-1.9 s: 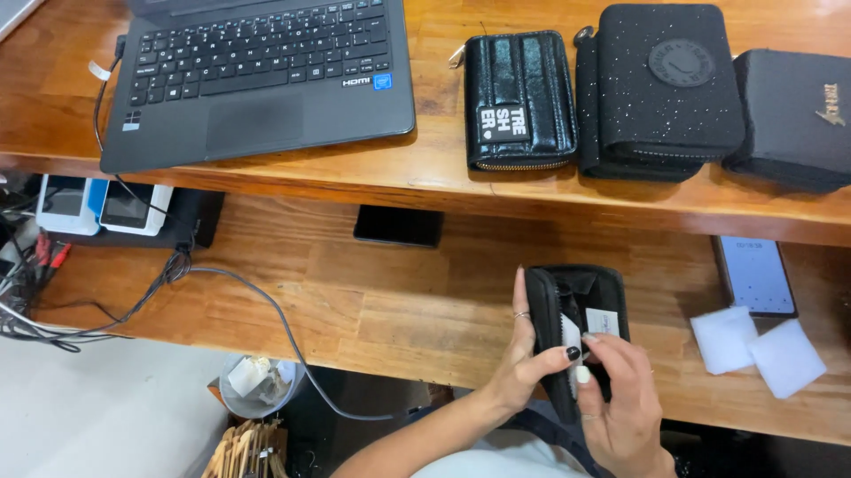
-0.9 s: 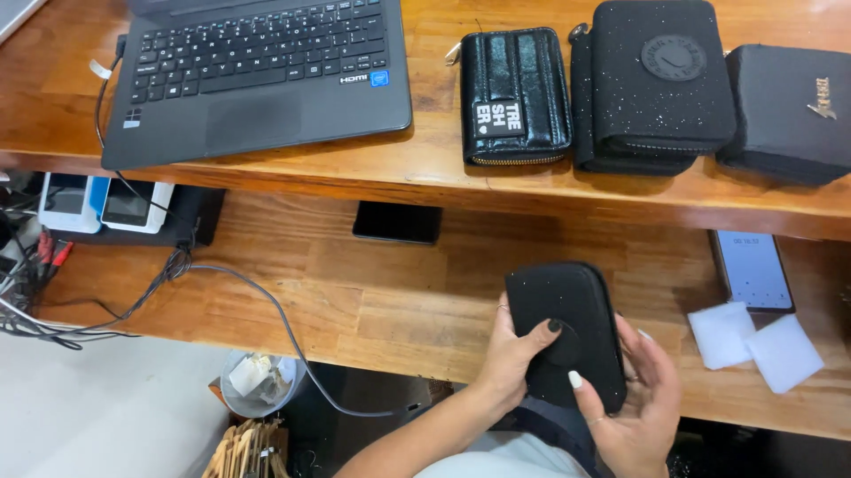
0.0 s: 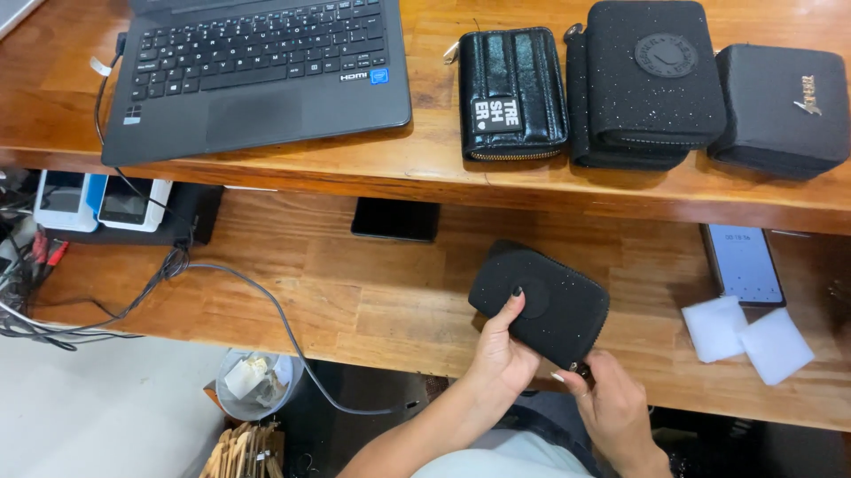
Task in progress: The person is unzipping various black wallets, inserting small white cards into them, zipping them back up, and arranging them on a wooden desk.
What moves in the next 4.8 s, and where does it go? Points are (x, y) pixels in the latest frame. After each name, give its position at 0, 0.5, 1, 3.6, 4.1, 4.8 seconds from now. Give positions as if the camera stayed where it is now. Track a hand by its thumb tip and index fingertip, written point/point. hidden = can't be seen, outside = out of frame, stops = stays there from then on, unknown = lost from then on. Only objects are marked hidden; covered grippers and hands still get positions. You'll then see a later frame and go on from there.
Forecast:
black speckled zip wallet: (540, 304) (556, 327) (578, 395) hidden hidden hidden
black speckled zip wallet: (654, 72) (654, 72) (654, 72) hidden (570, 362) (537, 331)
left hand: (520, 294)/(527, 285) (538, 315)/(546, 306) (563, 408)/(581, 378) (563, 330)/(586, 287) (575, 351)/(584, 324) (525, 305)/(532, 306)
right hand: (566, 378)/(580, 361) (623, 367)/(627, 362) (640, 359)/(639, 354) unknown

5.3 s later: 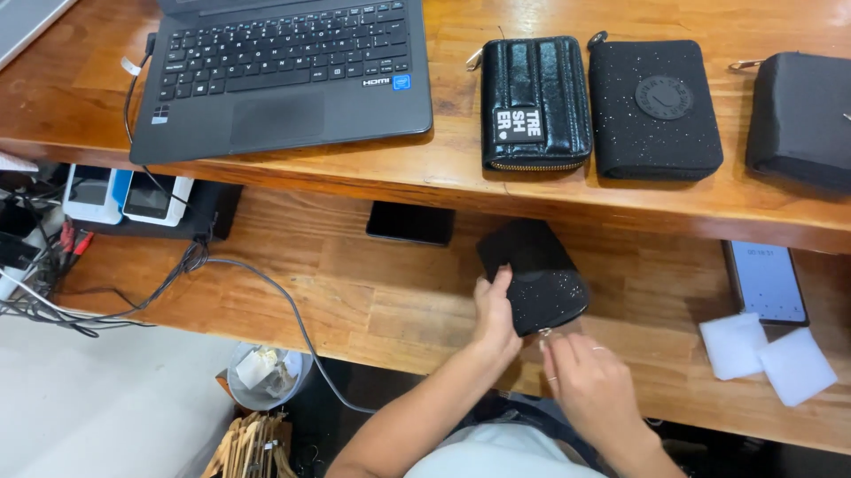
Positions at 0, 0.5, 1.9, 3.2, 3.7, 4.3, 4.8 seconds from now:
black speckled zip wallet: (535, 276) (558, 324) (549, 319) (577, 330) (580, 335) (561, 337) (560, 331)
white square foam card: (733, 345) (733, 345) (716, 337) (577, 335) (570, 328) hidden hidden
left hand: (505, 265)/(505, 277) (531, 299)/(532, 284) (543, 305)/(518, 267) (573, 341)/(526, 268) (562, 349)/(534, 271) (567, 338)/(524, 280) (559, 340)/(552, 313)
right hand: (549, 348)/(555, 349) (584, 364)/(575, 320) (715, 344)/(727, 329) (580, 343)/(587, 332) (574, 369)/(570, 348) (548, 392)/(604, 330) (590, 365)/(613, 326)

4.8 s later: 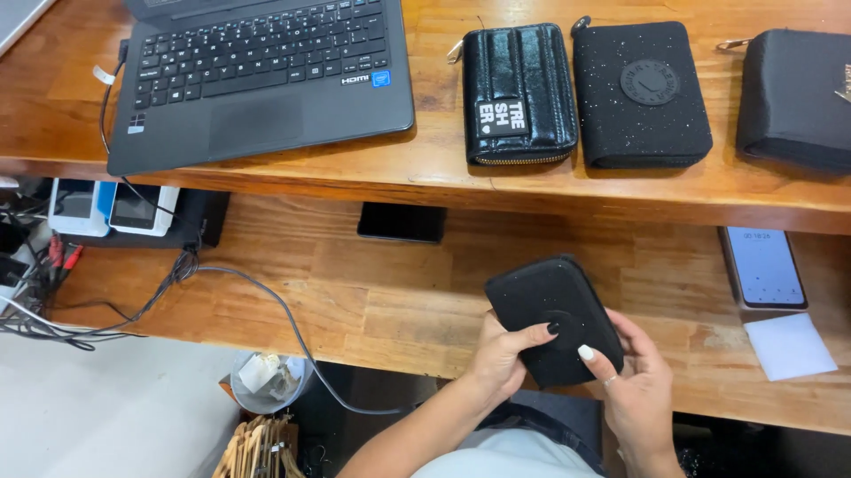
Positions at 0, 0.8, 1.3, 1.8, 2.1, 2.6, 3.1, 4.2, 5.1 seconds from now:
black speckled zip wallet: (555, 320) (537, 307) (538, 317) (583, 385) (589, 380) (582, 356) (589, 376) hidden hidden
black speckled zip wallet: (641, 94) (641, 94) (641, 94) (641, 94) (641, 94) (641, 94) (641, 94) (641, 94) (655, 141)
left hand: (554, 330)/(546, 303) (541, 319)/(530, 299) (533, 315)/(534, 307) (571, 415)/(586, 369) (566, 407)/(584, 363) (567, 360)/(562, 305) (566, 383)/(585, 318) (588, 398)/(588, 328) (540, 340)/(544, 304)
right hand: (586, 353)/(609, 313) (538, 381)/(545, 377) (575, 372)/(582, 375) (645, 370)/(647, 358) (660, 362)/(660, 356) (656, 318)/(663, 322) (678, 342)/(678, 333) unknown

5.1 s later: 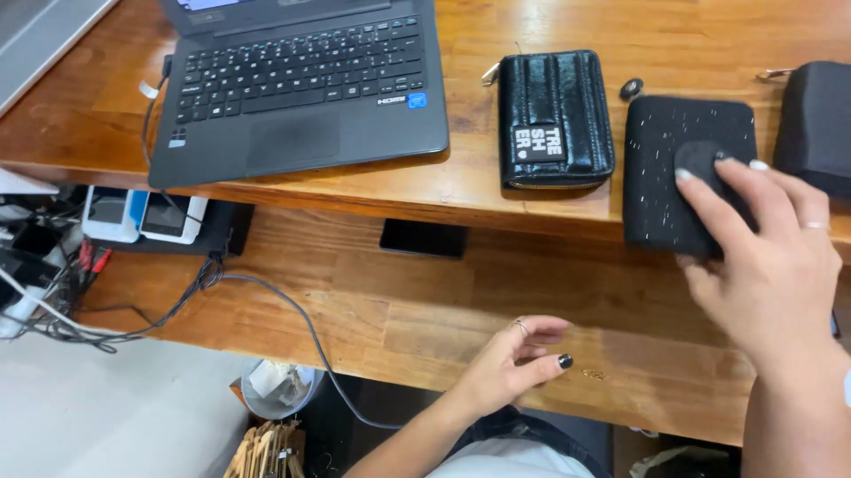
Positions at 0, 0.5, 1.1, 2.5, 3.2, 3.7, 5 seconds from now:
black speckled zip wallet: (689, 174) (558, 350) (546, 382) (570, 336) (572, 336) (571, 335) (600, 333)
white square foam card: (824, 381) (824, 381) (824, 381) (824, 381) (824, 381) (813, 371) (618, 345)
left hand: (565, 366)/(567, 328) (571, 339)/(564, 313) (563, 371)/(566, 350) (542, 293)/(531, 302) (566, 329)/(527, 269) (577, 326)/(528, 266) (597, 352)/(542, 269)
right hand: (680, 248)/(689, 184) (571, 420)/(583, 373) (600, 340)/(590, 335) (631, 383)/(627, 369) (611, 390)/(612, 347) (784, 371)/outside (610, 362)/(630, 329)

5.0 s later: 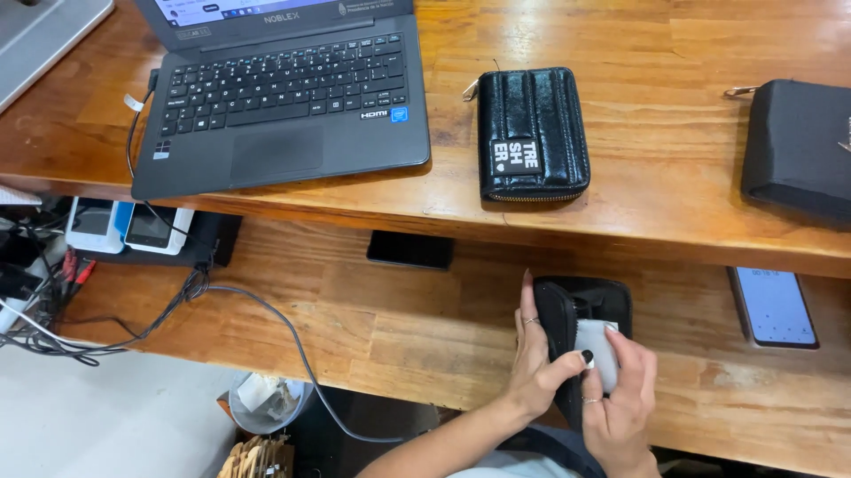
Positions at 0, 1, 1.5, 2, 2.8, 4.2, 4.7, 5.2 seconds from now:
black speckled zip wallet: (581, 339) (571, 344) (559, 337) (579, 355) (555, 331) (636, 413) (606, 366) (772, 224)
white square foam card: (597, 351) (572, 338) (564, 328) hidden hidden hidden hidden hidden
left hand: (578, 358)/(526, 276) (566, 345)/(513, 275) (561, 334)/(502, 278) (579, 374)/(577, 340) (558, 331)/(543, 316) (618, 441)/(615, 404) (607, 372)/(587, 318) (596, 404)/(596, 386)
right hand: (593, 368)/(612, 335) (582, 408)/(577, 343) (554, 415)/(568, 339) (597, 393)/(658, 339) (560, 407)/(570, 415) (647, 337)/(631, 327) (608, 414)/(628, 363) (812, 299)/(800, 259)

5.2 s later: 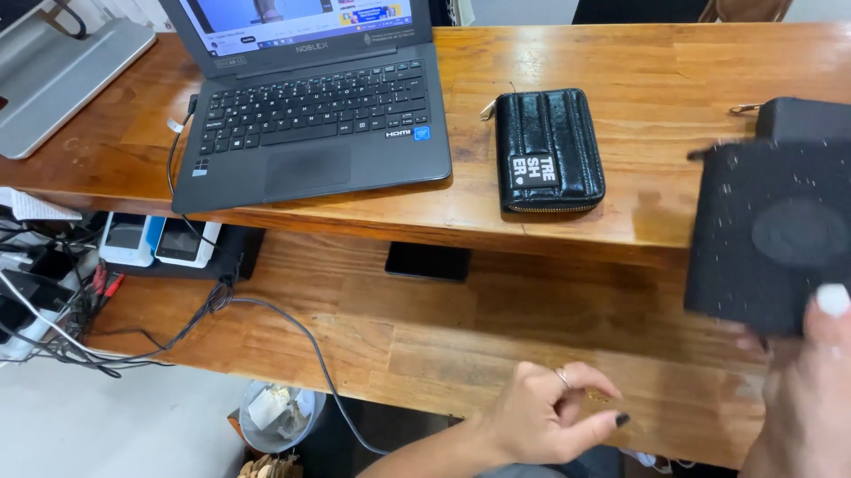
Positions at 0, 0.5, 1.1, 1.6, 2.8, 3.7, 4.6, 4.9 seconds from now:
black speckled zip wallet: (778, 236) (697, 148) (691, 152) stops
glossy black TRESHER wallet: (549, 151) (549, 151) (613, 348) (561, 383) (550, 320) (573, 347) (564, 344) (548, 339)
left hand: (614, 413)/(612, 394) (563, 224)/(535, 181) (589, 439)/(600, 331) (567, 385)/(543, 318) (521, 307)/(526, 317) (550, 363)/(550, 313) (569, 357)/(562, 333) (548, 333)/(547, 324)
right hand: (822, 309)/(808, 271) (725, 204)/(782, 182) (696, 352)/(633, 315) (600, 335)/(583, 318) (548, 403)/(548, 398) (604, 391)/(596, 366) (610, 397)/(648, 351) (582, 410)/(581, 403)

